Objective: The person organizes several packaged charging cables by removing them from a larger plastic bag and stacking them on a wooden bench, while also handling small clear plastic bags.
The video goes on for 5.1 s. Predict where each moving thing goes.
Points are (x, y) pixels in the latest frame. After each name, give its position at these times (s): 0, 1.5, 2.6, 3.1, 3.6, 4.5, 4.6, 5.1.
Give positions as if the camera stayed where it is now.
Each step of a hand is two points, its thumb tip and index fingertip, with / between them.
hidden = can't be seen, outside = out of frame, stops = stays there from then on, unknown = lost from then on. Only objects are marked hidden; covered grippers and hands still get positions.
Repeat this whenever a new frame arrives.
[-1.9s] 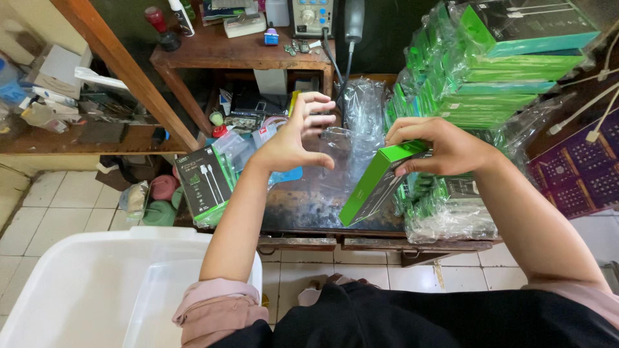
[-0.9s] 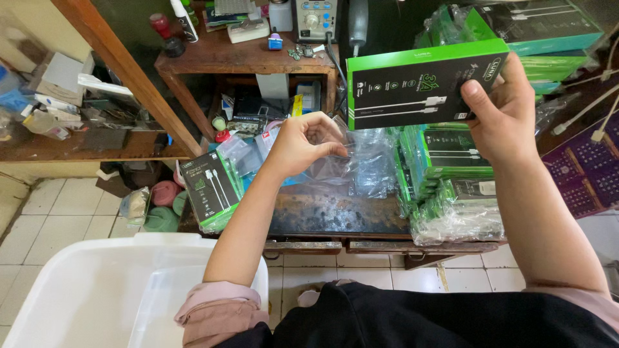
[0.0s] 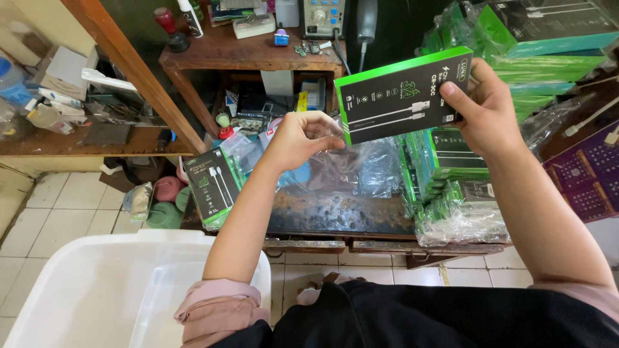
green and black cable box: (404, 97) (388, 115) (395, 119) (403, 118) (395, 120) (377, 112) (376, 108) (366, 124)
clear plastic sleeve: (336, 162) (327, 161) (326, 170) (328, 172) (329, 173) (334, 173) (333, 175) (334, 186)
left hand: (343, 145)/(340, 133) (336, 132)/(334, 126) (335, 130)/(330, 109) (336, 135)/(324, 105) (340, 133)/(323, 111) (340, 145)/(335, 119) (335, 150)/(346, 125) (330, 168)/(377, 140)
right hand: (447, 83)/(447, 67) (429, 102)/(428, 88) (435, 111)/(437, 89) (442, 111)/(443, 86) (435, 114)/(438, 90) (409, 100)/(411, 78) (406, 97)/(406, 72) (389, 109)/(383, 88)

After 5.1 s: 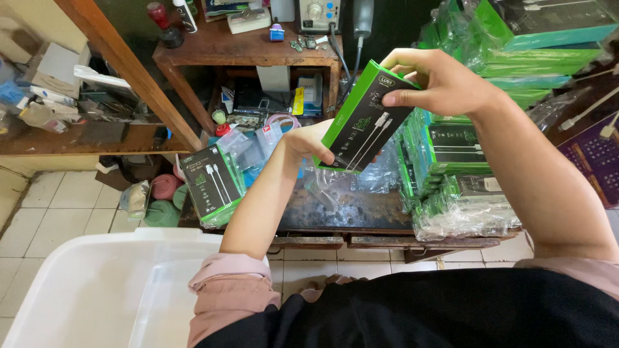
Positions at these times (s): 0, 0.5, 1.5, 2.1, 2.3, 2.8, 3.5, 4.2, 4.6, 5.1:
green and black cable box: (366, 119) (373, 107) (375, 98) (365, 124) (367, 120) (363, 129) (354, 153) (356, 137) (346, 149) (339, 169)
clear plastic sleeve: (334, 182) (338, 176) (345, 165) (346, 159) (355, 147) (356, 147) (352, 161) (355, 140) (345, 140) (341, 147)
left hand: (329, 164)/(377, 135) (327, 146)/(378, 131) (320, 135)/(376, 132) (319, 139)/(362, 125) (326, 151)/(368, 134) (320, 154)/(376, 141) (325, 125)/(379, 110) (346, 145)/(363, 126) (344, 158)/(337, 143) (339, 179)/(334, 165)
right hand: (389, 103)/(383, 82) (396, 90)/(388, 66) (408, 80)/(392, 54) (385, 107)/(370, 81) (383, 96)/(385, 69) (376, 100)/(377, 76) (354, 125)/(354, 109) (354, 116)/(356, 101) (351, 118)/(358, 115) (344, 125)/(354, 113)

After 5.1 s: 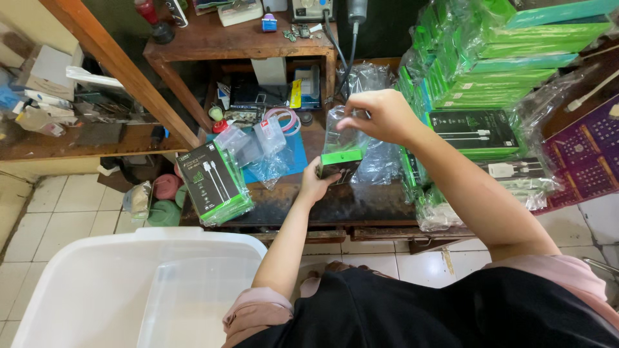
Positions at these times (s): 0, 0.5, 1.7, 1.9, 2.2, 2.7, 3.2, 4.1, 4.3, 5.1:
green and black cable box: (339, 165) (342, 170) (337, 172) (337, 172) (337, 172) (337, 172) (337, 171) (220, 167) (184, 191) (198, 182)
clear plastic sleeve: (340, 143) (343, 145) (337, 139) (336, 144) (336, 141) (331, 141) (334, 158) (228, 163) (194, 185) (213, 176)
left hand: (340, 175)/(334, 162) (340, 180)/(336, 164) (330, 120)/(339, 125) (328, 107)/(337, 112) (330, 156)/(325, 120) (317, 147)/(315, 150) (332, 180)/(323, 157) (217, 180)/(201, 172) (183, 198)/(172, 194) (196, 193)/(197, 185)
right hand: (341, 121)/(351, 109) (362, 134)/(325, 94) (349, 156)/(345, 136) (357, 122)/(353, 117) (361, 116)/(354, 113) (350, 150)/(351, 154) (347, 178)/(346, 153) (253, 156)/(243, 157) (215, 180)/(218, 162) (233, 172)/(229, 174)

